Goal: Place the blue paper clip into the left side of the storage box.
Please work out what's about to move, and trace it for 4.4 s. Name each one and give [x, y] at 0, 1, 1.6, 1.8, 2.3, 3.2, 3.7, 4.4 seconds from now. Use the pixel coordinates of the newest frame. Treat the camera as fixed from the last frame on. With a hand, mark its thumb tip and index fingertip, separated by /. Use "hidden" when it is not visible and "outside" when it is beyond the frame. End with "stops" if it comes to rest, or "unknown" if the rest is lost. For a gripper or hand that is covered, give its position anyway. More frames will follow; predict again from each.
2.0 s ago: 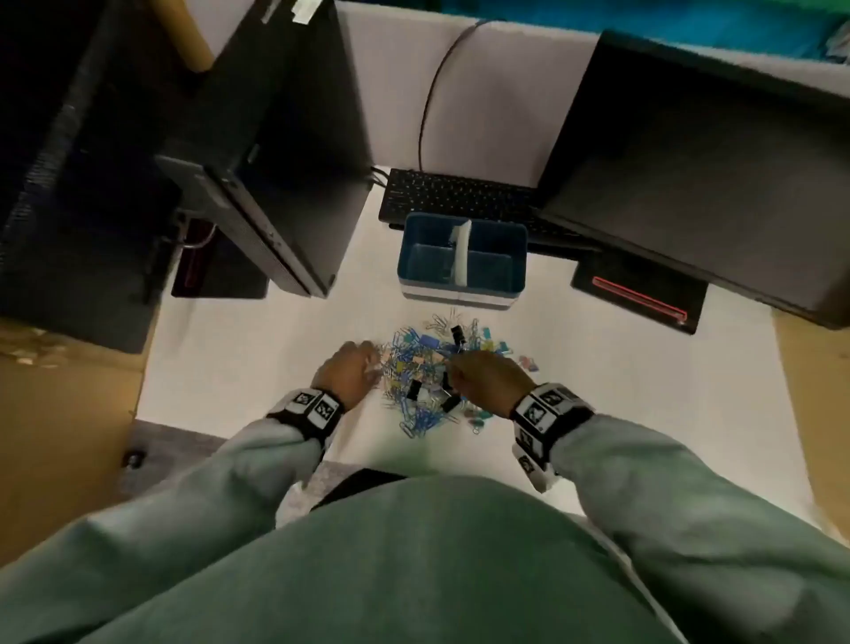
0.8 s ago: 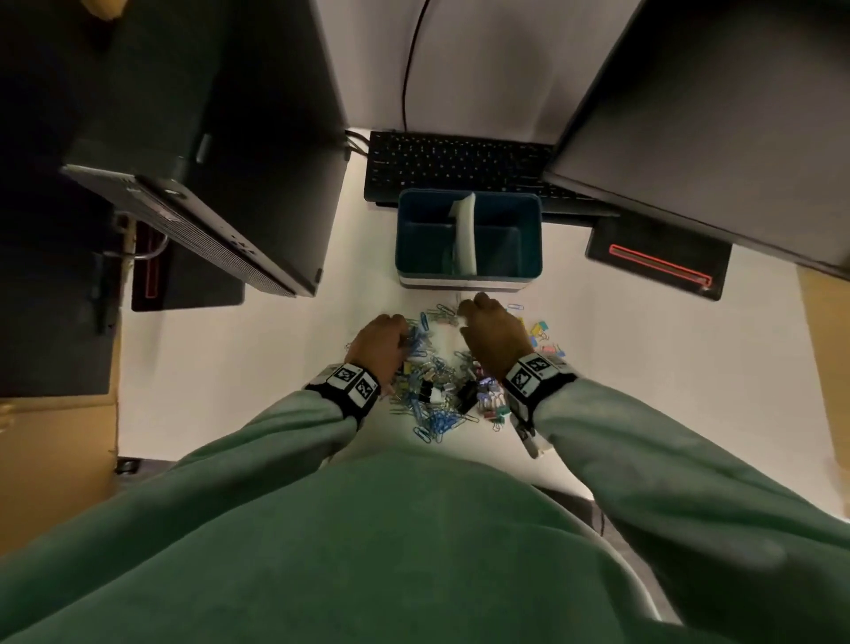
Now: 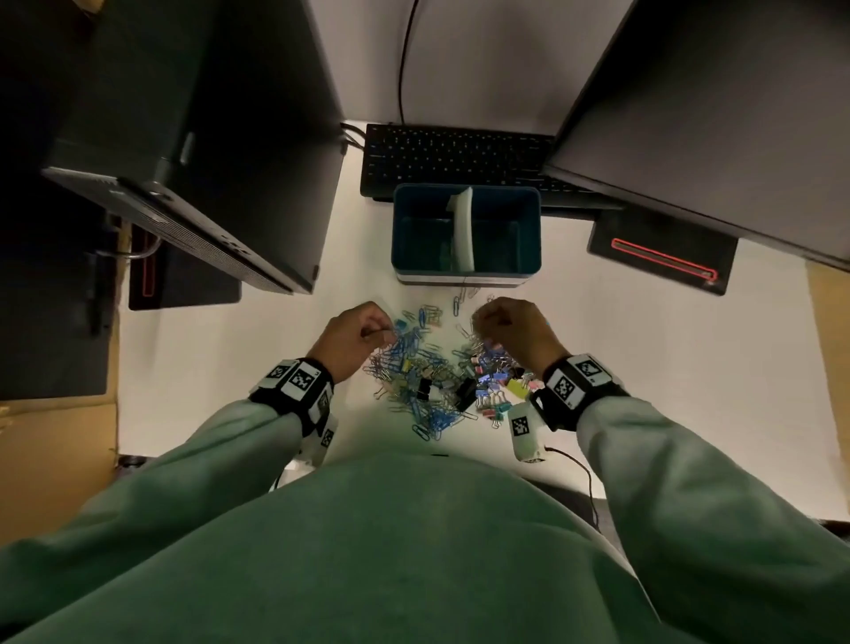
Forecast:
left hand: [395, 338]/[390, 333] [417, 337]/[396, 328] [401, 352]/[401, 343] [395, 344]/[389, 341] [416, 263]/[416, 255] [389, 373]/[391, 354] [395, 359]/[393, 343] [388, 345]/[385, 340]
right hand: [482, 327]/[477, 324] [425, 302]/[426, 297] [430, 331]/[439, 298] [425, 335]/[425, 312] [455, 337]/[459, 324] [412, 277]/[410, 265] [449, 380]/[447, 369] [467, 339]/[463, 336]

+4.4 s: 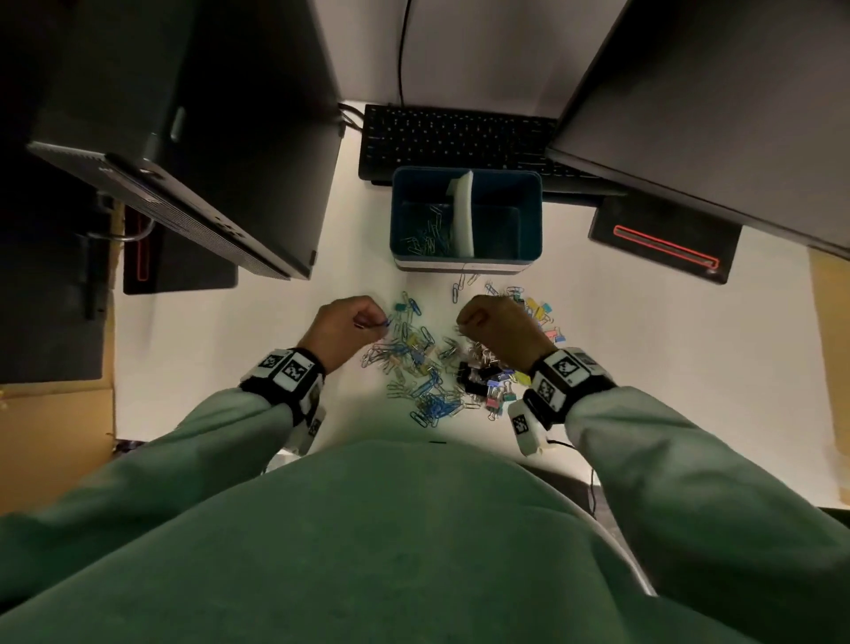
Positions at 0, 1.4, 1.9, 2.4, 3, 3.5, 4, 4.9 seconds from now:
left hand: [386, 332]/[383, 327] [369, 305]/[371, 291] [408, 351]/[411, 341] [402, 352]/[400, 314] [402, 339]/[404, 331] [420, 241]/[421, 232] [350, 314]/[335, 311] [363, 337]/[358, 336]
right hand: [466, 326]/[461, 323] [432, 326]/[401, 291] [436, 342]/[434, 300] [437, 329]/[430, 314] [446, 214]/[446, 203] [440, 326]/[437, 313] [400, 341]/[393, 309] [406, 339]/[397, 330]

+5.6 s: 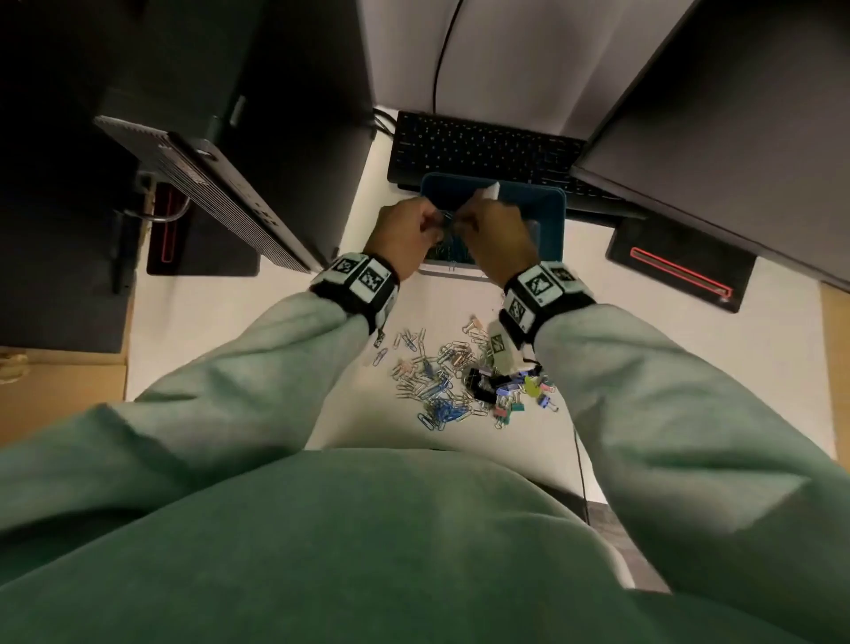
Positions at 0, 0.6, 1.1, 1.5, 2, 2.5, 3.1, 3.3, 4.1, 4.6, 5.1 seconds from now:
silver paper clip: hidden hidden hidden hidden hidden hidden [467, 250] [469, 233] hidden hidden hidden
linked paper clips: hidden hidden hidden hidden hidden hidden [463, 359] [467, 308] hidden hidden hidden
left hand: [440, 231]/[441, 224] [408, 374]/[400, 361] [376, 340]/[373, 328] [410, 369]/[411, 334] [416, 408]/[398, 341] [400, 368]/[408, 361] [461, 254]/[464, 245] [465, 247]/[466, 233] [444, 429]/[416, 367] [415, 376]/[415, 370] [420, 357]/[421, 353]
right hand: [463, 221]/[456, 224] [458, 227]/[461, 211] [438, 362]/[437, 357] [437, 329]/[439, 325] [425, 364]/[428, 336] [439, 391]/[438, 349] [465, 343]/[463, 340] [481, 288]/[479, 282] [452, 423]/[442, 384] [459, 367]/[459, 362] [461, 235]/[466, 220]

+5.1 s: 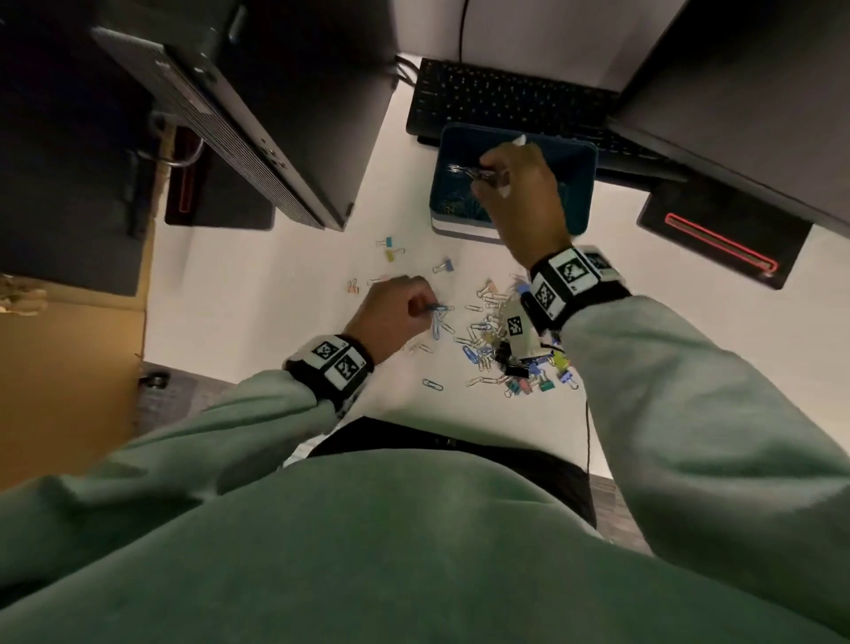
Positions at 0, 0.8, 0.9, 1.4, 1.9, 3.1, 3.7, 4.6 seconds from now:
left hand: [429, 317]/[430, 312] [455, 344]/[482, 325] [453, 346]/[482, 326] [395, 337]/[402, 299] [446, 362]/[454, 320] [428, 343]/[433, 335] [467, 196]/[471, 174] [436, 339]/[451, 309]
right hand: [478, 187]/[484, 171] [513, 347]/[511, 334] [502, 356]/[501, 344] [460, 340]/[465, 329] [487, 332]/[484, 319] [478, 337]/[474, 332] [500, 175]/[496, 178] [496, 350]/[481, 330]

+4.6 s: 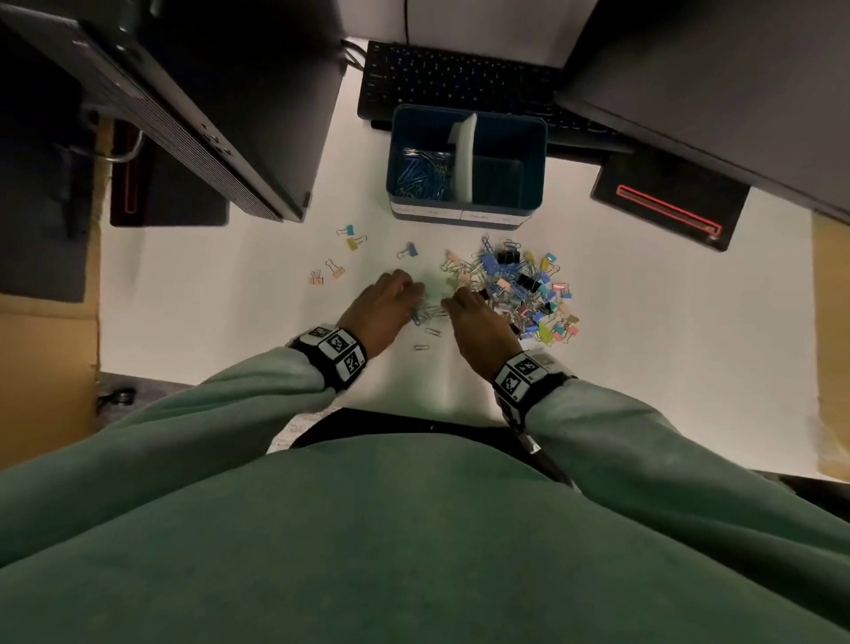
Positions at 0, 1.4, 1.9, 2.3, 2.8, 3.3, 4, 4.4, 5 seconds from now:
left hand: [406, 324]/[418, 293] [409, 170]/[414, 164] [411, 338]/[420, 310] [415, 318]/[414, 320] [408, 147]/[414, 150] [402, 337]/[400, 327] [399, 331]/[393, 323] [427, 333]/[416, 318] [413, 323]/[412, 315]
right hand: [465, 329]/[449, 311] [447, 151]/[442, 162] [440, 356]/[454, 315] [450, 322]/[446, 322] [453, 159]/[450, 165] [453, 346]/[451, 315] [471, 322]/[459, 315] [444, 341]/[446, 320] [471, 328]/[465, 309]

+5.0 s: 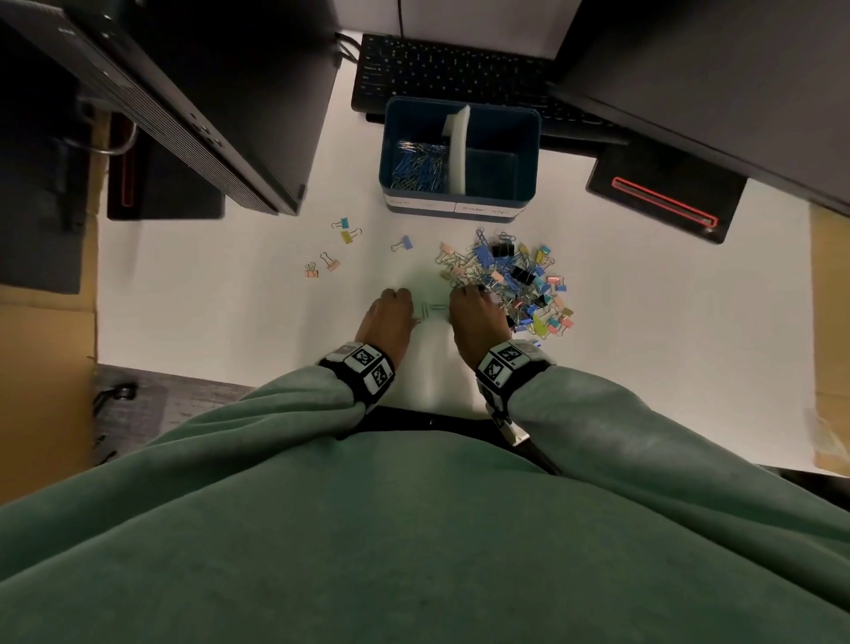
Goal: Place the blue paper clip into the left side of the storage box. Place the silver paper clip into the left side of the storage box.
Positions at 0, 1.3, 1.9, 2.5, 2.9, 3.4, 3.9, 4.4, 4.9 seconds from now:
left hand: [408, 316]/[406, 307] [402, 322]/[393, 322] [382, 323]/[395, 321] [405, 145]/[419, 146] [403, 221]/[414, 219] [474, 301]/[475, 276] [393, 304]/[406, 290] [458, 297]/[465, 266] [433, 278]/[445, 265]
right hand: [466, 321]/[459, 302] [458, 294]/[455, 293] [428, 289]/[435, 304] [425, 311]/[427, 306] [445, 116]/[445, 132] [496, 198]/[480, 184] [519, 336]/[508, 325] [524, 341]/[519, 329] [493, 271]/[492, 271]

